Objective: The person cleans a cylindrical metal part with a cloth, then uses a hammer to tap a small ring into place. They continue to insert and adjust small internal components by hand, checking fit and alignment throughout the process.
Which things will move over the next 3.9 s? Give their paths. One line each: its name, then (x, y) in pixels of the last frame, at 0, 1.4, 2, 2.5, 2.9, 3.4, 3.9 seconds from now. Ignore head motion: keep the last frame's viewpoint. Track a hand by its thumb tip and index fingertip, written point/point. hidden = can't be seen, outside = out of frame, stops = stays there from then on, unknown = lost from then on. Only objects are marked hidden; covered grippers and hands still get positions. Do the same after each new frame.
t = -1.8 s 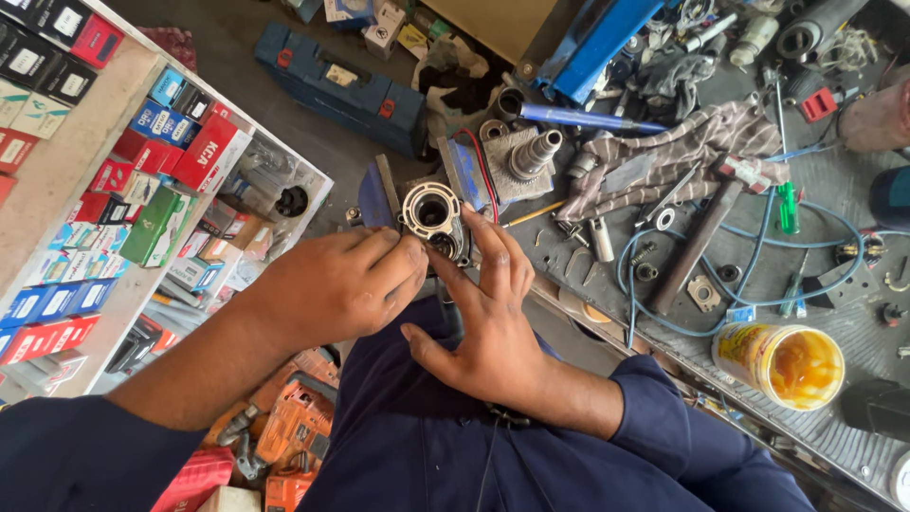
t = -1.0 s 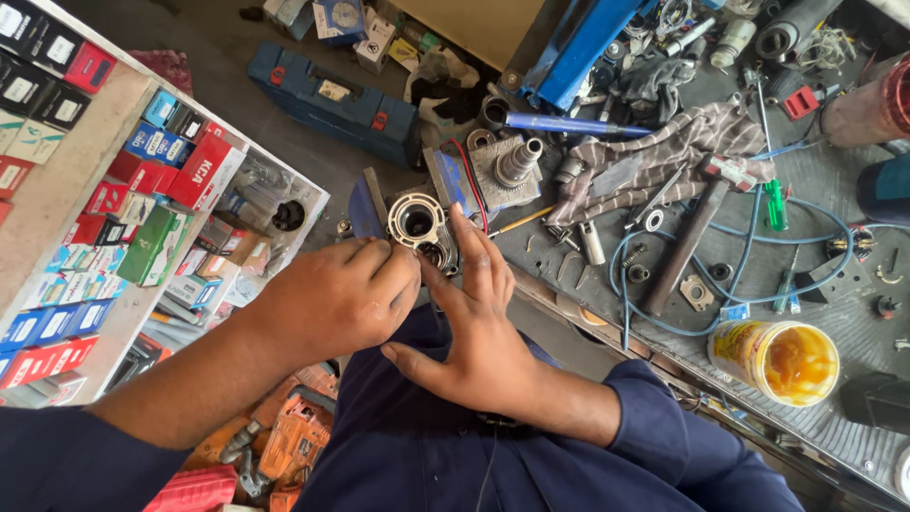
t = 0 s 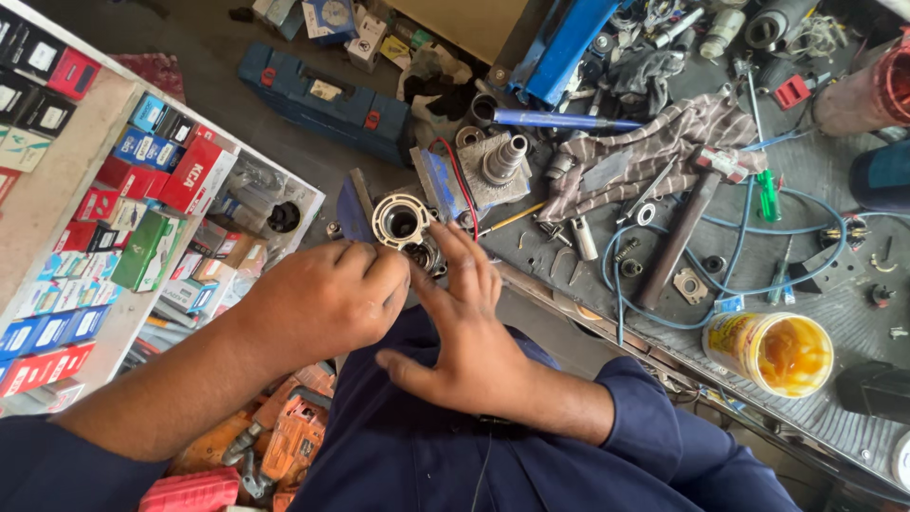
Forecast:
small metal clip: hidden (362, 322) (388, 300) (412, 294) (417, 272) hidden hidden
left hand: (371, 286)/(374, 275) (355, 311)/(351, 300) (378, 311)/(373, 295) (402, 320)/(403, 299) (341, 239)/(339, 222) (354, 232)/(361, 191) (378, 245)/(388, 177)
right hand: (392, 360)/(402, 261) (418, 314)/(397, 245) (427, 343)/(421, 302) (424, 312)/(433, 295) (422, 283)/(430, 270) (422, 286)/(434, 280) (431, 276)/(434, 281)

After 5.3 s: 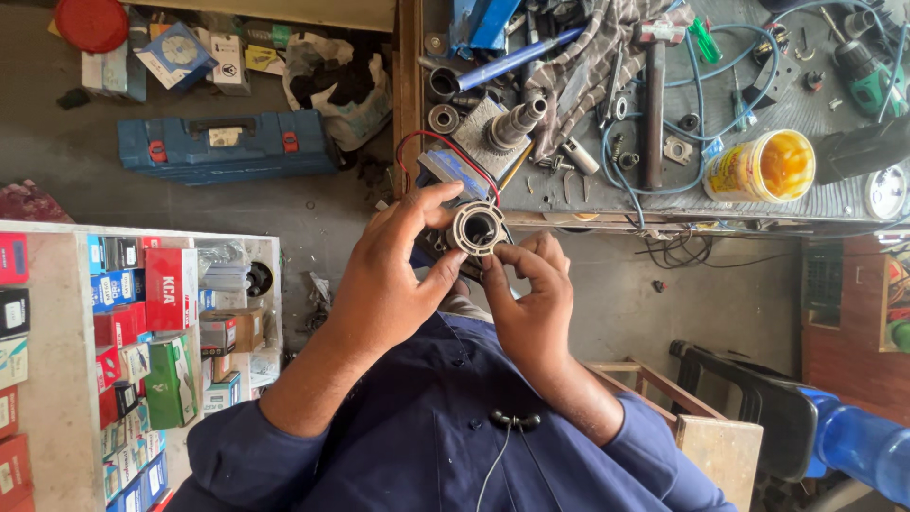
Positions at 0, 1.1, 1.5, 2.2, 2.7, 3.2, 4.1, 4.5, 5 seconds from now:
small metal clip: hidden hidden hidden (478, 311) (486, 310) (515, 297) hidden hidden hidden
left hand: (462, 255)/(454, 185) (462, 253)/(452, 185) (452, 262)/(441, 222) (471, 319)/(472, 305) (478, 323)/(478, 300) (503, 311)/(503, 297) (453, 276)/(439, 270) (456, 255)/(418, 226) (459, 248)/(432, 200)
right hand: (487, 263)/(493, 254) (493, 271)/(498, 262) (503, 269)/(497, 277) (485, 321)/(490, 307) (493, 315)/(495, 309) (519, 308)/(523, 291) (498, 243)/(498, 231) (486, 248)/(485, 236) (488, 261)/(489, 251)

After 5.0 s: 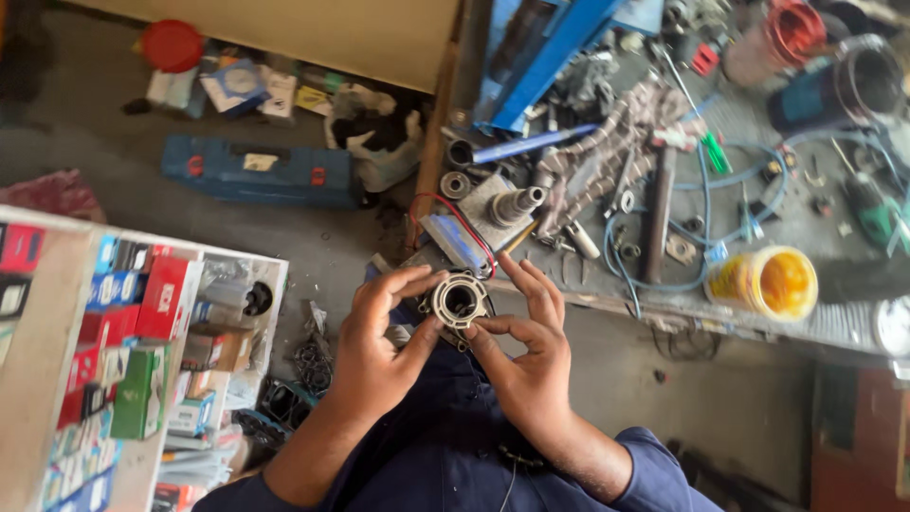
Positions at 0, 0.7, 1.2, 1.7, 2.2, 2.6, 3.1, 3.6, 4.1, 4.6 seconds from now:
left hand: (443, 319)/(425, 269) (438, 327)/(440, 272) (437, 323)/(445, 271) stops
right hand: (471, 335)/(474, 325) (460, 342)/(461, 334) (463, 351)/(466, 338) (466, 342)/(473, 329) (467, 341)/(472, 327) (470, 339)/(473, 330) (468, 343)/(473, 332) (467, 350)/(469, 337) (471, 348)/(474, 336) (453, 355)/(455, 344)

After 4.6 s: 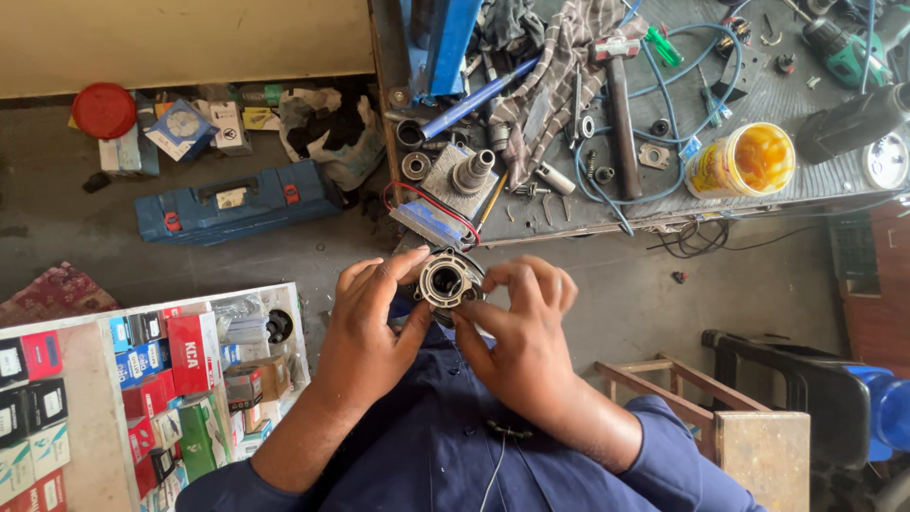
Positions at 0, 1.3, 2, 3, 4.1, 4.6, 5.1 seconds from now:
left hand: (431, 303)/(423, 249) (446, 304)/(450, 311) (443, 312)/(446, 319) (445, 316)/(447, 323) stops
right hand: (457, 327)/(455, 317) (469, 314)/(468, 295) (469, 317)/(463, 309) stops

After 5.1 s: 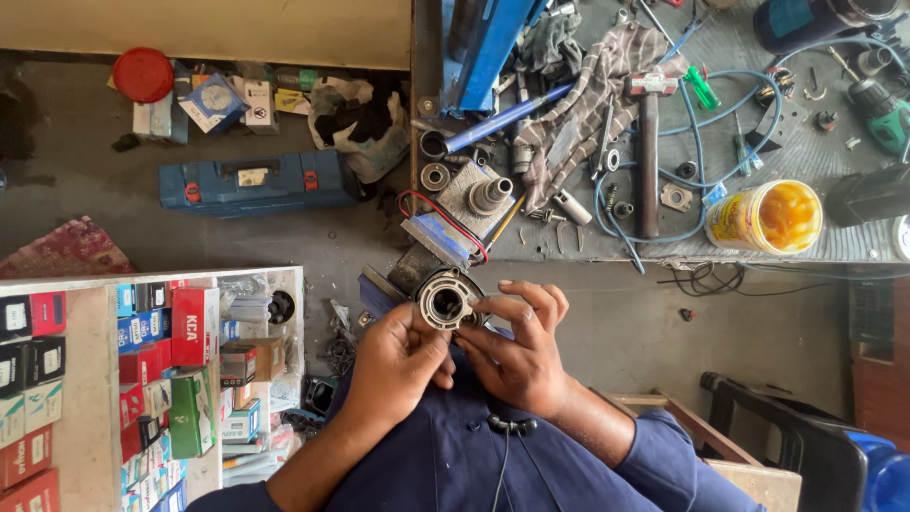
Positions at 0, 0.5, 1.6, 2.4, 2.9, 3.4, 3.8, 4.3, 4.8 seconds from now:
left hand: (447, 334)/(447, 336) (447, 334)/(445, 337) (443, 329)/(444, 332) (394, 356)/(397, 365) (434, 359)/(426, 354) (430, 357)/(443, 318) (521, 361)/(506, 326) (538, 376)/(530, 353) (433, 412)/(424, 409)
right hand: (463, 344)/(459, 329) (464, 345)/(459, 329) (466, 345)/(457, 325) (485, 342)/(485, 326) (496, 368)/(492, 355) (507, 374)/(500, 361) (526, 380)/(525, 352) (584, 229)/(592, 225) (640, 168)/(654, 137)

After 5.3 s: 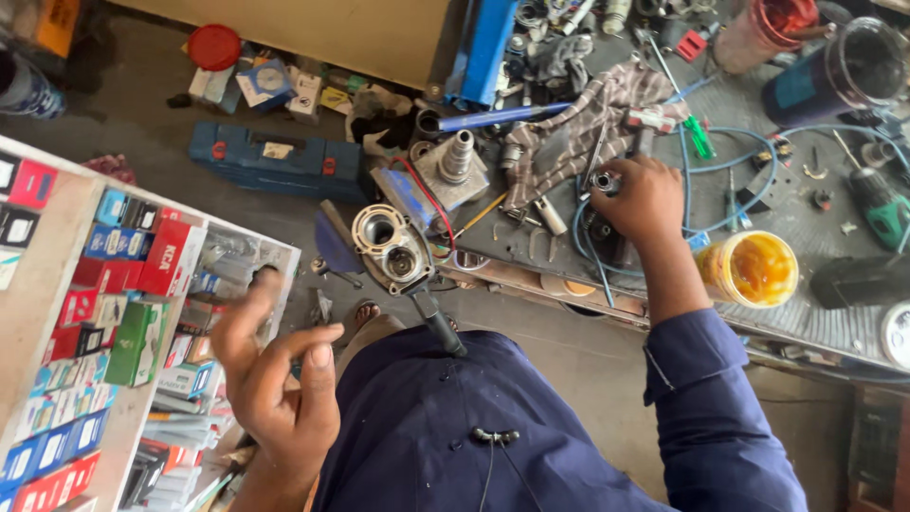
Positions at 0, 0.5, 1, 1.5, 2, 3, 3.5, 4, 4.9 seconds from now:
short gear shaft with ball bearing: (606, 182) (624, 177) (455, 337) (423, 338) (418, 347) (405, 271) (390, 263) (405, 264) (409, 262)
left hand: (328, 333)/(295, 312) (349, 323)/(335, 303) (450, 357)/(459, 320) (396, 334)/(403, 316) (389, 327)/(393, 322) (334, 260)/(337, 229) (357, 273)/(389, 254) (368, 276)/(391, 260) (386, 271)/(389, 253)
right hand: (589, 192)/(600, 166) (610, 184)/(626, 153) (469, 352)/(475, 336) (443, 364)/(433, 319) (452, 367)/(440, 336) (403, 293)/(431, 254) (398, 280)/(435, 249) (399, 283)/(421, 244) (400, 280)/(436, 233)

